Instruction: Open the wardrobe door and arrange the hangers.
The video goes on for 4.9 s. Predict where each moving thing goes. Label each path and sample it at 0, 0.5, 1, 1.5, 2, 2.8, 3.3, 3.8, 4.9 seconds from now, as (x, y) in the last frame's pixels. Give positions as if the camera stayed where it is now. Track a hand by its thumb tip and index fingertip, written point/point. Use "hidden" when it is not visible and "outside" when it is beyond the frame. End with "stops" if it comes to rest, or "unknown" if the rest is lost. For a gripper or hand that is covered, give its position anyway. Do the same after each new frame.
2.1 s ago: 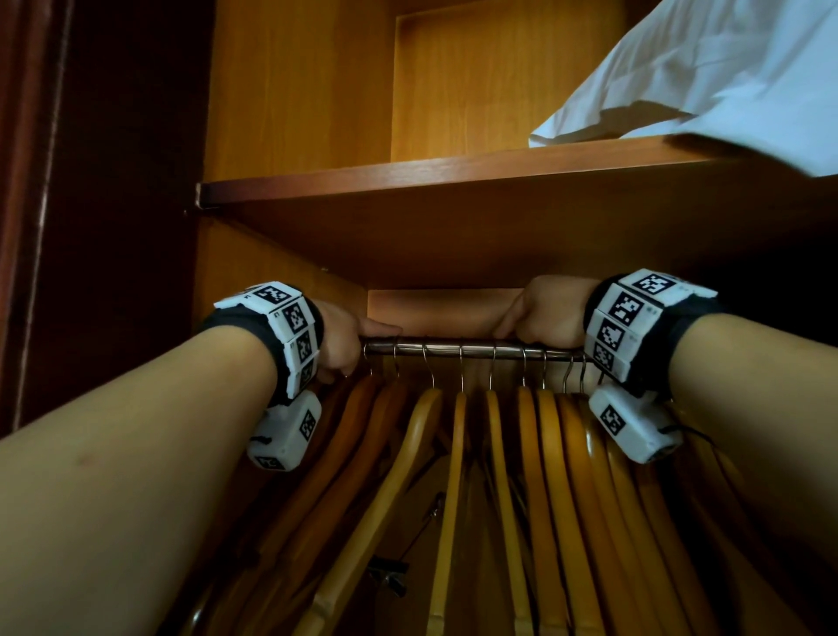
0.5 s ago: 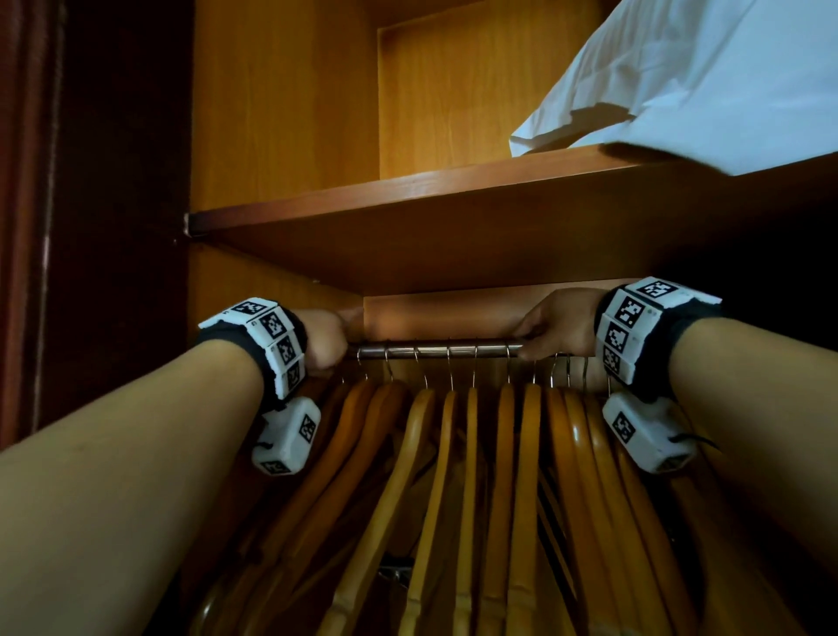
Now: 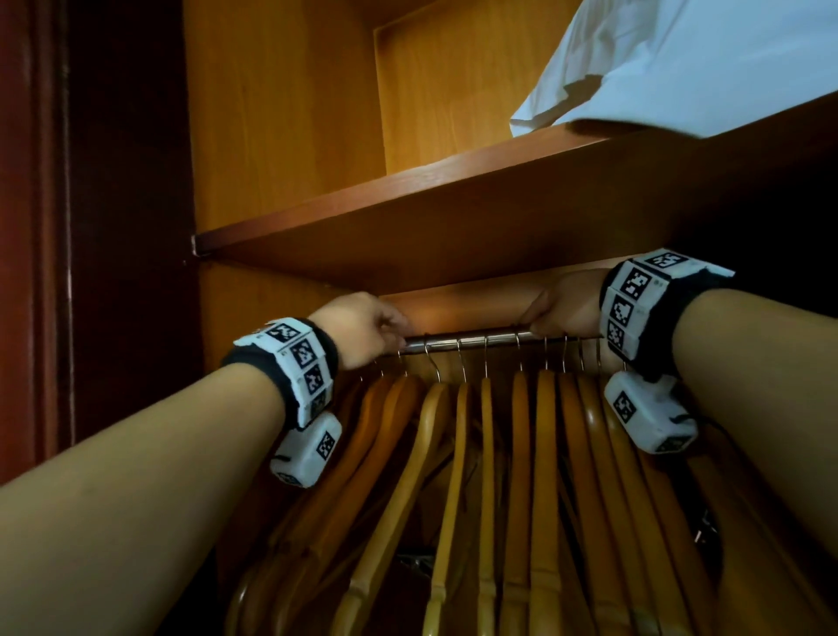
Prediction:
reddish wooden hanger: (360, 485) (369, 482) (369, 482) (377, 475) (387, 487) stops
light wooden hanger: (403, 496) (411, 489) (421, 490) (421, 490) (421, 490) (421, 490) (418, 490) (424, 502) (424, 502)
left hand: (406, 338)/(411, 322) (441, 363)/(435, 339) (391, 289)/(398, 283) (384, 345)/(422, 331) (334, 336)/(376, 320) (349, 349)/(404, 331) (414, 346)/(469, 320) (438, 336)/(474, 316) (452, 336)/(507, 320)

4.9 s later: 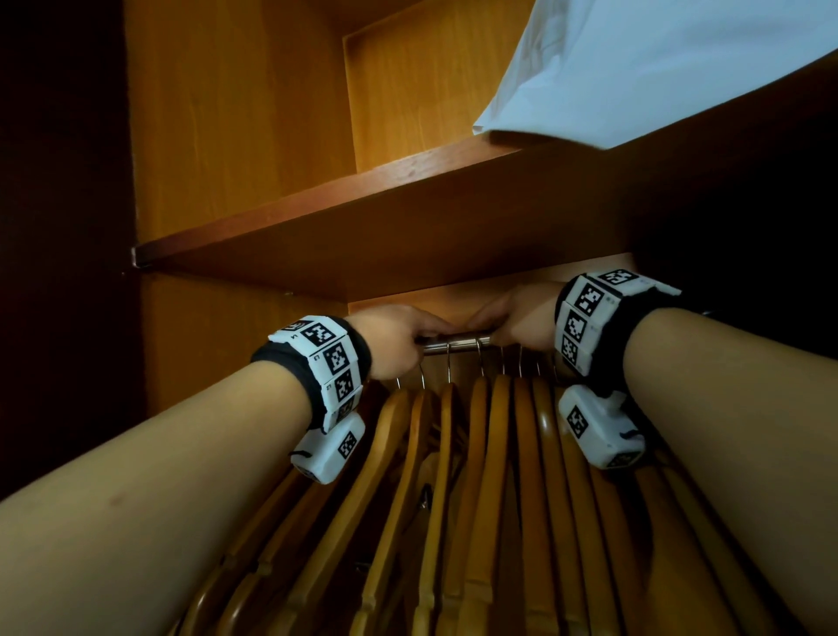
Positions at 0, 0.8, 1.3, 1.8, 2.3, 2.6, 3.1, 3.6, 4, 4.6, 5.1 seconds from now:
brown wooden hanger: hidden hidden hidden (287, 529) (287, 529) (287, 529) (287, 529) (287, 529) (287, 529) (279, 506) (282, 508)
thin wooden clip hanger: (398, 505) (404, 504) (433, 511) (407, 516) (391, 518) stops
thin wooden clip hanger: (437, 505) (456, 507) (456, 507) (456, 507) (445, 517) (453, 508) stops
honey wooden hanger: (491, 501) (491, 501) (491, 501) (491, 501) (519, 515) (525, 507) (530, 502) stops
left hand: (409, 342)/(465, 326) (421, 349)/(466, 318) (417, 349)/(461, 319) (427, 349)/(460, 313) (422, 352)/(459, 317) (410, 356)/(450, 308) (299, 331)/(345, 322) (289, 360)/(335, 344) (293, 362)/(335, 345) (294, 367)/(361, 342) (333, 362)/(395, 333)
right hand: (496, 331)/(474, 318) (507, 341)/(479, 304) (517, 339)/(499, 310) (526, 348)/(504, 315) (513, 344)/(497, 321) (513, 345)/(495, 317) (518, 331)/(500, 312) (525, 335)/(500, 313) (527, 339)/(500, 313) stops

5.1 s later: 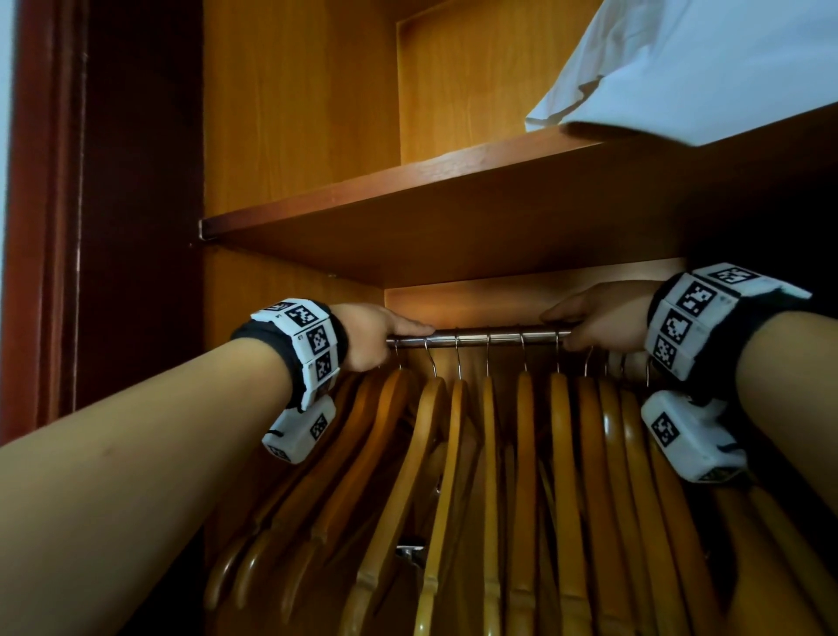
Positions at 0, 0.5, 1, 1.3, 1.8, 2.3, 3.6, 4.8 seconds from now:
left hand: (373, 345)/(434, 321) (356, 337)/(410, 311) (372, 337)/(419, 306) (402, 339)/(463, 315) (409, 337)/(465, 318) (407, 338)/(463, 317) (504, 327)/(536, 320) (498, 323)/(522, 319)
right hand: (564, 342)/(540, 312) (565, 341)/(539, 311) (564, 344)/(538, 311) (565, 344)/(539, 311) (566, 343)/(538, 310) (568, 343)/(540, 310) (573, 341)/(540, 319) (589, 305)/(575, 308)

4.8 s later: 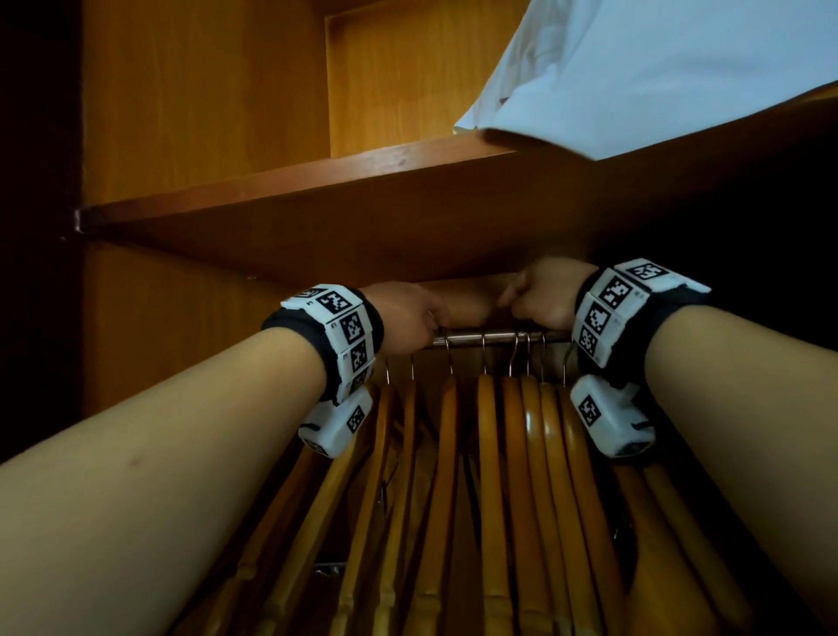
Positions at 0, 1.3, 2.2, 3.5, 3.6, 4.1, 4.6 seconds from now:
honey wooden hanger: (492, 505) (491, 498) (486, 503) (481, 499) (481, 499) (481, 499) (511, 502)
orange wooden hanger: (524, 505) (524, 505) (524, 505) (517, 497) (519, 498) (550, 505) (549, 501)
glossy wooden hanger: (546, 505) (545, 500) (645, 508) (606, 498) stops
tan wooden hanger: (568, 505) (563, 500) (674, 510) (629, 512) stops
brown wooden hanger: (592, 509) (591, 501) (704, 518) hidden hidden hidden hidden
left hand: (426, 327)/(450, 322) (493, 341)/(489, 338) (503, 351)/(501, 332) (395, 351)/(388, 337) (392, 352)/(387, 336) (382, 372)/(390, 337) (378, 368)/(391, 333)
right hand: (511, 308)/(499, 311) (523, 348)/(505, 331) (591, 340)/(579, 333) (507, 336)/(493, 320) (511, 334)/(494, 321) (509, 328)/(469, 321) (532, 291)/(508, 284)

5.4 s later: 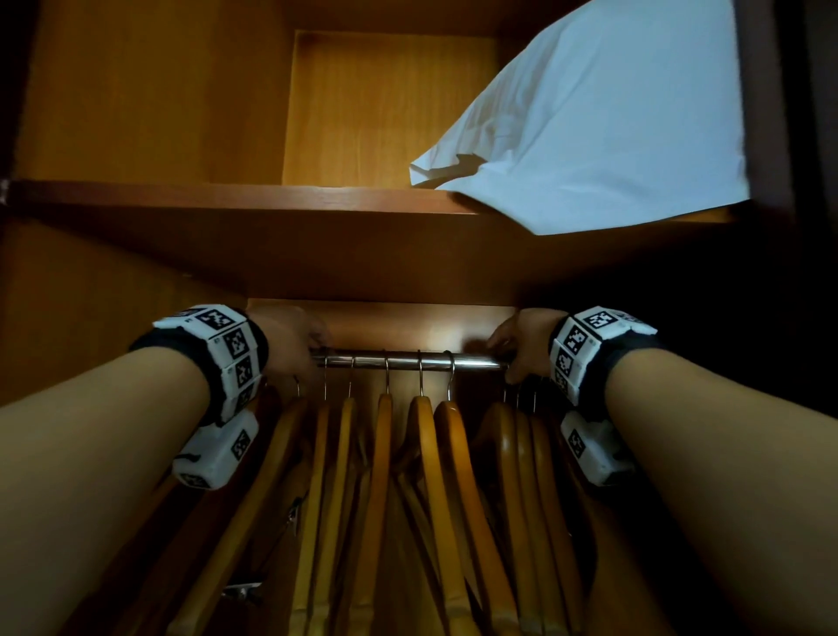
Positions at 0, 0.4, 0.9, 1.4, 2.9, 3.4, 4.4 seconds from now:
glossy wooden hanger: (513, 509) (508, 516) (501, 518) (496, 522) (508, 558) stops
tan wooden hanger: (534, 509) (534, 509) (534, 509) (534, 509) (534, 509) (549, 556) (560, 554)
brown wooden hanger: (555, 509) (555, 509) (555, 509) (555, 509) (623, 565) (643, 608) (643, 608)
right hand: (508, 378)/(485, 346) (489, 381)/(469, 346) (482, 381)/(460, 349) (481, 380)/(464, 349) (576, 342)/(569, 315) (525, 384)/(528, 359) (507, 370)/(513, 352)

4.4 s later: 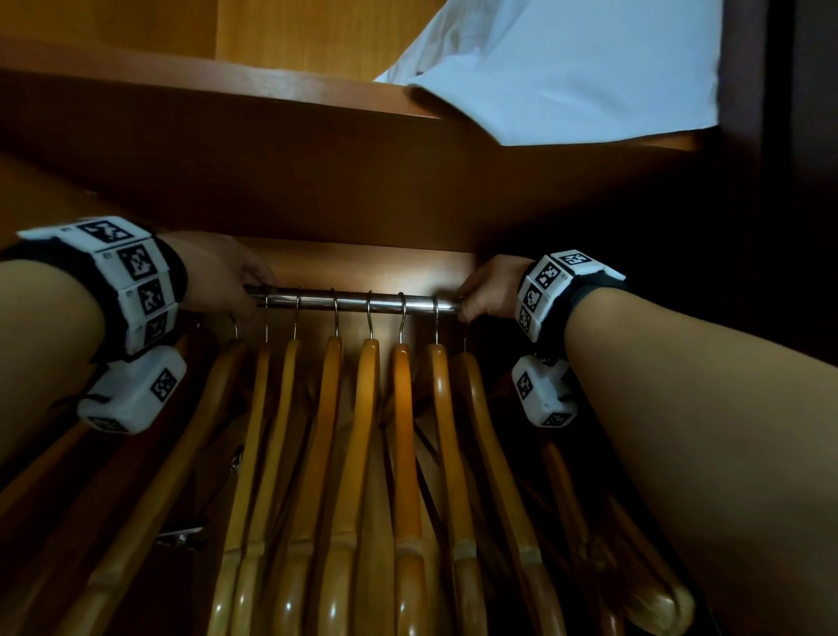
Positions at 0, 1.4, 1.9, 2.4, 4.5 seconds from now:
tan wooden hanger: (504, 483) (490, 483) (489, 494) (488, 509) (478, 494)
brown wooden hanger: (568, 496) (568, 496) (568, 496) (568, 496) (533, 552)
wide wooden suit hanger: (631, 551) (631, 551) (631, 551) (643, 573) (574, 548)
left hand: (264, 323)/(273, 288) (271, 281)/(269, 250) (457, 282)/(482, 276) (498, 300)/(528, 287) (453, 291)/(497, 287)

